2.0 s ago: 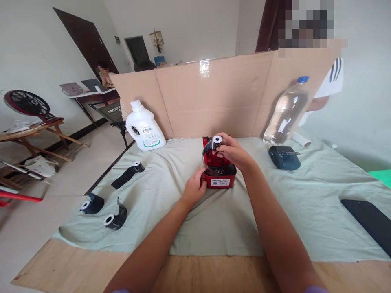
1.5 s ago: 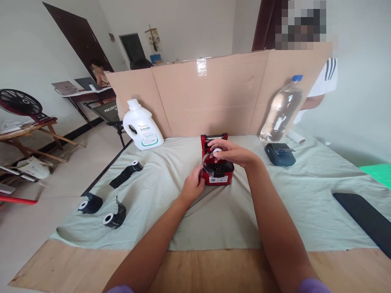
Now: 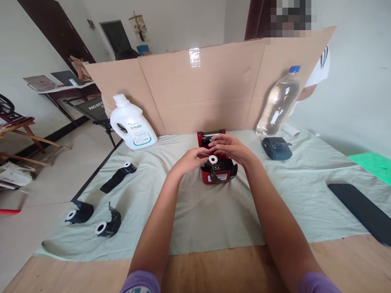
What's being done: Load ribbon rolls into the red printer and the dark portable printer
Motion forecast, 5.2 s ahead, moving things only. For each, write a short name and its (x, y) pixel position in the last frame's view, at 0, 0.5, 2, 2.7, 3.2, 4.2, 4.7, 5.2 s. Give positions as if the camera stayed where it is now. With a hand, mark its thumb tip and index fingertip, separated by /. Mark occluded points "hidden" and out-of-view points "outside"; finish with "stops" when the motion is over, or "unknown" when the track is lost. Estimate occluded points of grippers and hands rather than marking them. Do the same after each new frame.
left hand: (209, 159)/(214, 155) (209, 160)/(214, 150) (214, 185)/(225, 161) (215, 179)/(224, 170) (220, 182)/(229, 174) (208, 173)/(207, 162) stops
right hand: (214, 147)/(212, 140) (211, 143)/(210, 142) (222, 132)/(223, 127) (226, 148)/(229, 142) (226, 149)/(225, 145) (227, 156)/(224, 147) (229, 154)/(225, 148) (228, 157)/(226, 150)

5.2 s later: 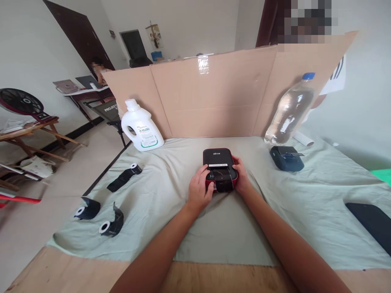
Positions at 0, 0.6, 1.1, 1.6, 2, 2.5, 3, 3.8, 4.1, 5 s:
red printer with black lid: (219, 169) (219, 170) (218, 169) (220, 168) (221, 168) (170, 161) (147, 155) stops
dark portable printer: (287, 159) (287, 159) (287, 159) (287, 159) (287, 159) (287, 159) (287, 159) (282, 156) (280, 156) (215, 167)
black ribbon roll with long tail: (134, 170) (129, 176) (125, 181) (116, 195) stops
left hand: (211, 182)/(211, 172) (147, 167)/(138, 155) (125, 179)/(127, 171) (116, 195)/(120, 185) (179, 179)/(175, 169) (154, 161)/(157, 163) (134, 158)/(133, 159) (244, 218)/(248, 203) (247, 223)/(249, 205) (201, 175)/(202, 168)
right hand: (233, 166)/(231, 158) (233, 166)/(231, 157) (232, 165)/(231, 157) (232, 165)/(231, 158) (234, 173)/(228, 162) (166, 175)/(175, 152) (138, 163)/(145, 145) (282, 153)/(300, 150) (276, 163)/(298, 151) (209, 179)/(230, 158)

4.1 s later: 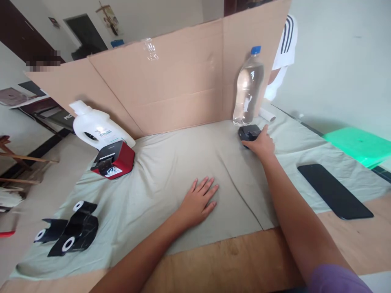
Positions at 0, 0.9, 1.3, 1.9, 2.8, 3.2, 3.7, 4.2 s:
dark portable printer: (249, 135) (189, 157) (185, 167) (189, 169) (191, 168) stops
left hand: (215, 203)/(219, 187) (169, 168)/(171, 161) (170, 169)/(173, 162) (170, 175)/(175, 164) (169, 180)/(179, 167) stops
right hand: (242, 143)/(260, 127) (178, 171)/(196, 146) (177, 181)/(188, 158) (177, 186)/(189, 157) stops

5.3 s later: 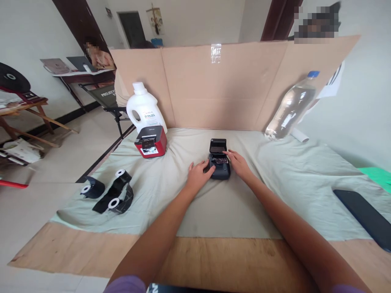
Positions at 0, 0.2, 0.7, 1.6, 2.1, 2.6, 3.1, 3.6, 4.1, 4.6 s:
black ribbon roll with long tail: (123, 177) (123, 177) (123, 177) (123, 177) (122, 172) (178, 144) (188, 159) (198, 158) (218, 157) (218, 158)
thin, nearly used-up ribbon roll: hidden hidden (215, 154) (135, 170) (142, 172) stops
left hand: (214, 166)/(212, 161) (214, 166)/(211, 161) (213, 166)/(211, 160) (212, 163)/(211, 160) (212, 163)/(211, 160) (206, 162)/(207, 158) (175, 150)/(189, 143) (193, 152)/(202, 150) (214, 169)/(217, 161) (216, 174)/(220, 169)
right hand: (229, 151)/(221, 151) (221, 152)/(221, 156) (222, 156)/(220, 152) (135, 169)/(139, 165) (121, 173)/(115, 171) (179, 143)/(177, 134) (186, 163)/(186, 145) (199, 157)/(204, 152) (219, 156)/(217, 153) (219, 155)/(216, 151)

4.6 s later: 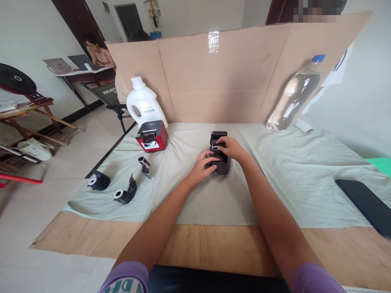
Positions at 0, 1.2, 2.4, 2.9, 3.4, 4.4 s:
left hand: (216, 166)/(220, 161) (216, 165)/(221, 163) (216, 169)/(222, 167) (211, 160)/(211, 150) (211, 159)/(213, 152) (212, 159)/(214, 153)
right hand: (219, 148)/(216, 145) (225, 142)/(225, 136) (220, 153)/(218, 145) (220, 153)/(220, 144) (220, 153)/(220, 145) (225, 153)/(221, 145)

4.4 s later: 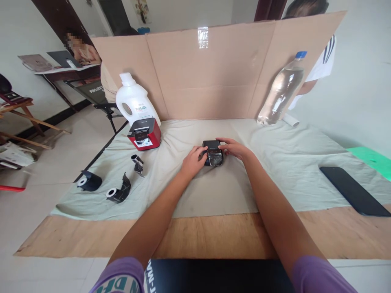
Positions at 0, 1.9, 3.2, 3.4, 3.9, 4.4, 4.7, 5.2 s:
red printer with black lid: (144, 134) (144, 134) (148, 131) (157, 128) (205, 123) (216, 144) stops
dark portable printer: (213, 153) (274, 133) stops
left hand: (206, 154)/(208, 148) (276, 146)/(267, 127) (138, 133)/(136, 131) (146, 128)/(145, 126) (193, 124)/(192, 115) (204, 153)/(203, 143) (203, 156)/(203, 147) (200, 158)/(200, 145)

